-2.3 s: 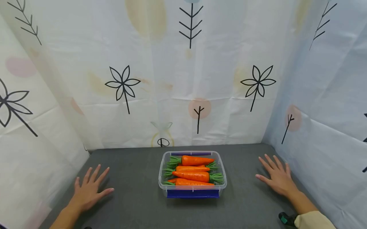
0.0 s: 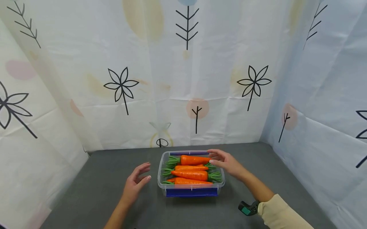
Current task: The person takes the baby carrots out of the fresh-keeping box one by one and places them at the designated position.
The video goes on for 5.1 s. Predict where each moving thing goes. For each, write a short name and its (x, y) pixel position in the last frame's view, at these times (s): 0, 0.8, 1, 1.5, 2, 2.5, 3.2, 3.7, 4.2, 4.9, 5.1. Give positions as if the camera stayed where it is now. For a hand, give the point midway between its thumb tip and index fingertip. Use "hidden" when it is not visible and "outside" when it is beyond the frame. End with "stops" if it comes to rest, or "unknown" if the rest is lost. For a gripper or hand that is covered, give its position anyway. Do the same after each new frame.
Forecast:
orange carrot with green top: (194, 174) (193, 174) (193, 173) (192, 173) (190, 162) (198, 149) (219, 144) (225, 152) (225, 156) stops
left hand: (148, 171) (160, 174) stops
right hand: (208, 157) (196, 172) (195, 176) (195, 174) (194, 166) (203, 153) (223, 147) (229, 154) (229, 159) (229, 158) (230, 155)

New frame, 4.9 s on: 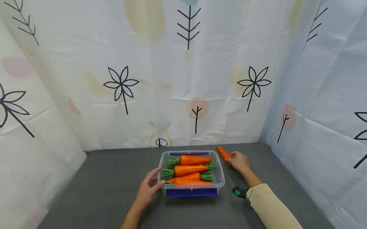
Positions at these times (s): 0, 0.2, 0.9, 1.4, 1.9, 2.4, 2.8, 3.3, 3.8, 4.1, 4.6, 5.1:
orange carrot with green top: (192, 160) (192, 160) (192, 160) (192, 160) (192, 160) (190, 160) (191, 160) (195, 157) (207, 151) (216, 151) (225, 150) (233, 149)
right hand: (229, 158) (229, 155) (216, 140) (198, 145) (191, 156) (186, 161) (186, 160) (192, 157) (206, 150) (215, 150) (226, 149) (233, 149)

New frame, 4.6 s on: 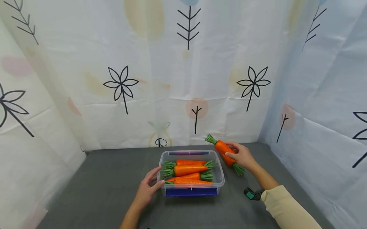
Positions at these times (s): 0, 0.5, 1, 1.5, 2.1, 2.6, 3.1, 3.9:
orange carrot with green top: (225, 149) (233, 149) (235, 152) (235, 155) stops
right hand: (225, 149) (233, 148) (235, 151) (236, 155) (236, 150) (229, 143) (213, 140) (192, 157)

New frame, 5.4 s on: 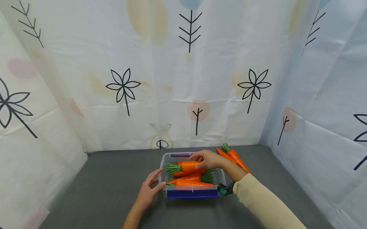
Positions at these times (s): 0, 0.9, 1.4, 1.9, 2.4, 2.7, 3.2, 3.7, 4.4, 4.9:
orange carrot with green top: (193, 167) (215, 152) (229, 149) (241, 149) (245, 155) (246, 157) stops
right hand: (191, 165) (216, 152) (231, 149) (242, 150) (248, 156) (249, 158) (248, 159) (249, 157) (237, 145) (220, 149)

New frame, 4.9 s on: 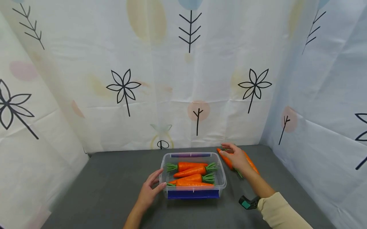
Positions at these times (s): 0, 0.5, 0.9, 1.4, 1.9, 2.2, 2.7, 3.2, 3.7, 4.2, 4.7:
orange carrot with green top: (189, 184) (189, 184) (189, 184) (189, 184) (188, 183) (188, 182) (193, 170) (205, 154) (224, 145) (238, 146) (247, 150)
right hand: (220, 149) (205, 156) (194, 168) (191, 177) (187, 180) (189, 179) (196, 169) (208, 154) (227, 147) (241, 148) (251, 153)

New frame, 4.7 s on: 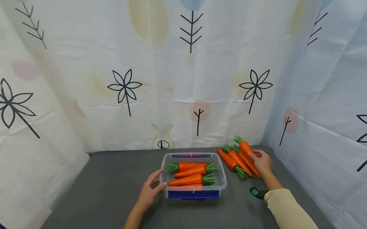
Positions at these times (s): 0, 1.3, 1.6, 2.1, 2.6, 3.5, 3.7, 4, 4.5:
orange carrot with green top: (248, 151) (255, 159) stops
left hand: (163, 178) (163, 177) (163, 177) (163, 177) (163, 177) (167, 177) (169, 175) (176, 171) (186, 170)
right hand: (252, 154) (259, 162) (261, 159) (251, 154) (235, 156) (217, 167) stops

